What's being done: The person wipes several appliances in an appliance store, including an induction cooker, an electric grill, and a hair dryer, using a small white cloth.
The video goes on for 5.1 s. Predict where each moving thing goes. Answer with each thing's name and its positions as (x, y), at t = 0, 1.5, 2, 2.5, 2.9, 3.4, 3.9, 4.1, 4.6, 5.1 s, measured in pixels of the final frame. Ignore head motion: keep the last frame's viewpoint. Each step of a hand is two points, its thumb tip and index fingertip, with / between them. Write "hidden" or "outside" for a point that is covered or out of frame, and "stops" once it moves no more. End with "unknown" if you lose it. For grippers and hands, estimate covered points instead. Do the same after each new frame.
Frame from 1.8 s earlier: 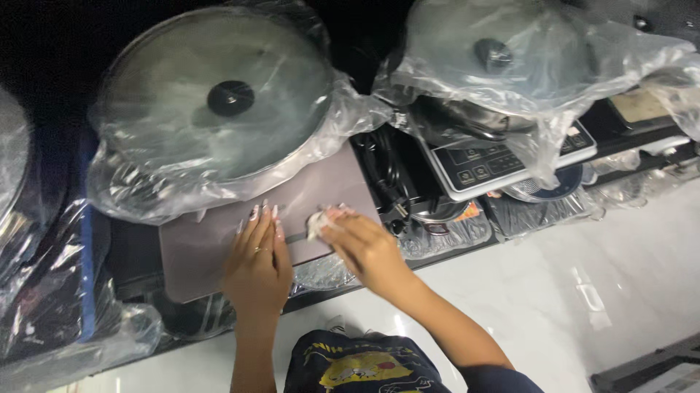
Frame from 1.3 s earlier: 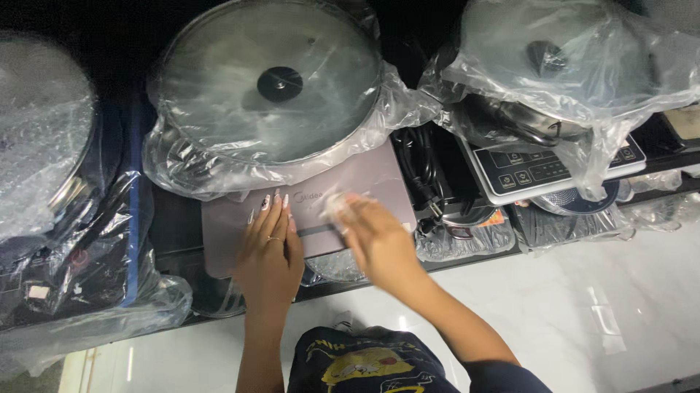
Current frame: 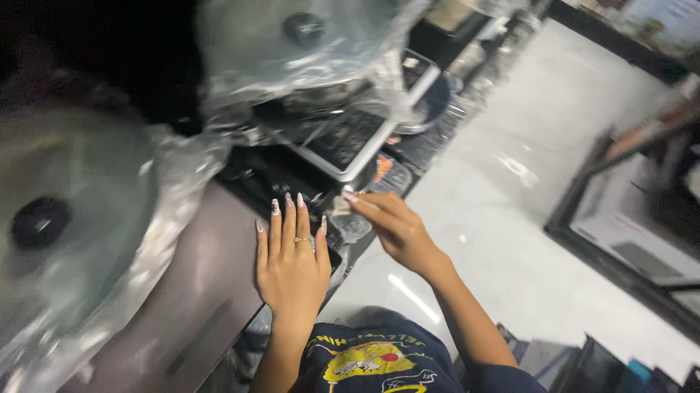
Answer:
small white cloth: (343, 204) (410, 65) (395, 86) (379, 107) (366, 125) (361, 125) (361, 126) (385, 119) (379, 117) (388, 118)
left hand: (321, 227)/(299, 200) (377, 156)/(357, 134) (369, 159)/(356, 134) (365, 161)/(352, 138) (370, 161)/(353, 137) (369, 161)/(351, 139) (379, 161)/(343, 128) (383, 157)/(344, 126) (379, 161)/(344, 130) (381, 154)/(357, 132)
right hand: (373, 224)/(352, 203) (425, 83)/(416, 66) (415, 111)/(403, 95) (410, 113)/(399, 97) (392, 142)/(379, 128) (384, 141)/(377, 130) (382, 141)/(371, 126) (395, 123)/(388, 113) (395, 128)/(391, 120) (397, 130)/(392, 114)

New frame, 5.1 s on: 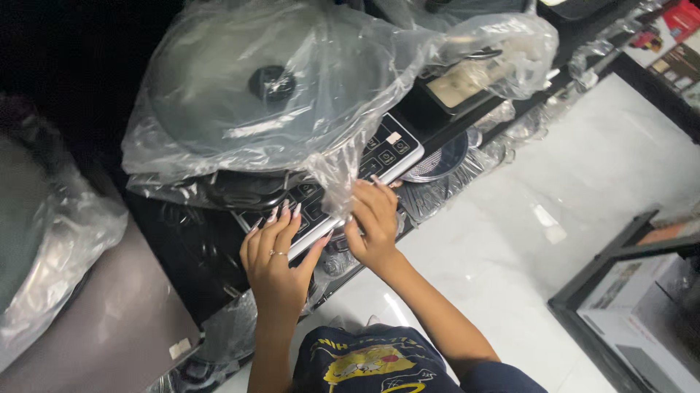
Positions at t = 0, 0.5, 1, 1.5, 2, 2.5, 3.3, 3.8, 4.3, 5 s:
small white cloth: (343, 202) (354, 203) (365, 204) (422, 165) (379, 199) (342, 230) (327, 242) (328, 244) (331, 255) (334, 237)
left hand: (322, 242)/(297, 215) (329, 237)/(307, 210) (326, 235)/(306, 207) (325, 237)/(311, 213) (325, 236)/(311, 212) (327, 233)/(309, 214) (315, 231)/(306, 220) stops
right hand: (350, 217)/(346, 200) (367, 199)/(364, 180) (372, 199)/(364, 183) (435, 176)/(433, 157) (415, 182)/(406, 164) (359, 236)/(345, 228) (338, 244)/(329, 238) (331, 253)/(327, 248) (341, 244)/(334, 236) (353, 227)/(349, 222)

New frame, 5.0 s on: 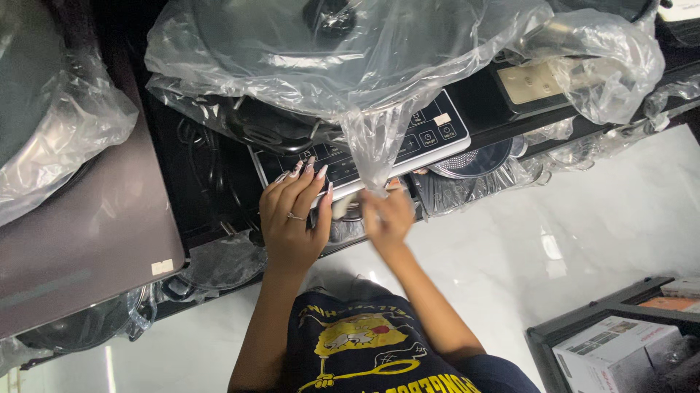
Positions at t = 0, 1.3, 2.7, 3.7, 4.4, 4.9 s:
small white cloth: (345, 204) (404, 185) (397, 187) (397, 185) (254, 267) (129, 245)
left hand: (329, 194)/(323, 177) (329, 191)/(322, 179) (324, 189)/(320, 178) (344, 213)/(322, 186) (205, 312)/(150, 300) (85, 341)/(17, 315)
right hand: (367, 199)/(365, 193) (432, 180)/(432, 173) (421, 180)/(423, 174) (414, 178)/(416, 174) (274, 260)/(268, 256) (160, 273)/(140, 263)

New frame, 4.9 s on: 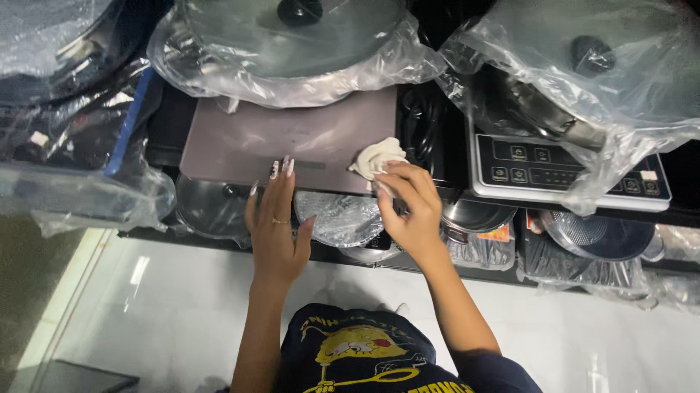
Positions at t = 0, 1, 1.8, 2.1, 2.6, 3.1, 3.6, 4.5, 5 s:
small white cloth: (377, 159) (303, 162) (311, 141) (294, 153) (283, 132) (353, 157) (345, 156) (317, 160) (476, 215)
left hand: (311, 214)/(288, 172) (256, 167)/(246, 141) (237, 172)/(237, 148) (222, 169)/(224, 142) (228, 174)/(214, 143) (230, 172)/(224, 145) (253, 165)/(246, 141) (286, 166)/(290, 159) (443, 209)/(448, 195)
right hand: (381, 191)/(380, 175) (270, 201)/(261, 165) (270, 167)/(277, 134) (273, 191)/(269, 163) (240, 155)/(254, 127) (321, 180)/(320, 159) (319, 180)/(317, 162) (298, 181)/(301, 163) (471, 240)/(482, 229)

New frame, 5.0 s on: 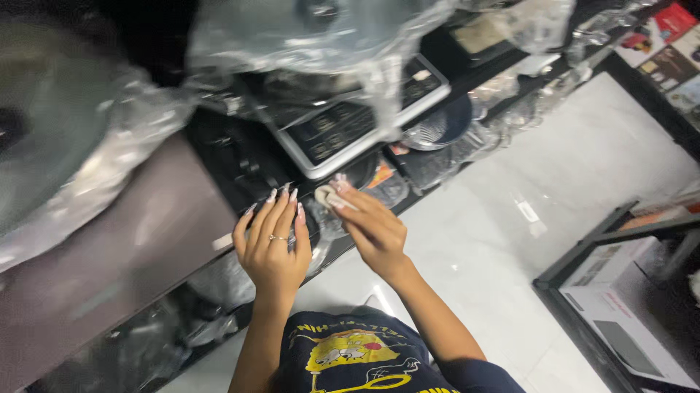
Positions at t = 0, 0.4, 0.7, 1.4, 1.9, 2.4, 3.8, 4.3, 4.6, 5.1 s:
small white cloth: (327, 196) (463, 156) (517, 149) (610, 89) (649, 60) (666, 38) outside outside outside outside
left hand: (299, 211)/(294, 197) (432, 174)/(432, 154) (509, 163)/(514, 145) (599, 91)/(607, 77) (635, 58)/(642, 44) (650, 28)/(653, 15) outside outside outside outside
right hand: (339, 218)/(337, 205) (467, 172)/(472, 159) (523, 165)/(526, 153) (614, 104)/(620, 91) (651, 72)/(656, 61) (670, 49)/(674, 39) outside outside outside outside

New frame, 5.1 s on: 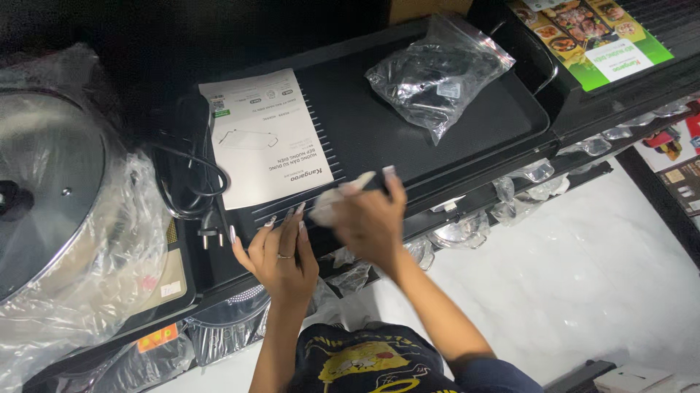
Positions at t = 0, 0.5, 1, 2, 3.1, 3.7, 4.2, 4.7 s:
small white cloth: (334, 202) (338, 199) (324, 203) (361, 194) (484, 138) (360, 182) (392, 165) (371, 180)
left hand: (302, 229)/(299, 218) (304, 230)/(300, 216) (308, 232)/(299, 214) (348, 222)/(339, 198) (362, 199)/(360, 196) (350, 218)/(345, 194) stops
right hand: (337, 220)/(333, 213) (338, 209)/(337, 202) (329, 230)/(322, 213) (375, 221)/(368, 198) (491, 145)/(491, 139) (349, 242)/(357, 187) (383, 202)/(395, 164) (366, 218)/(380, 177)

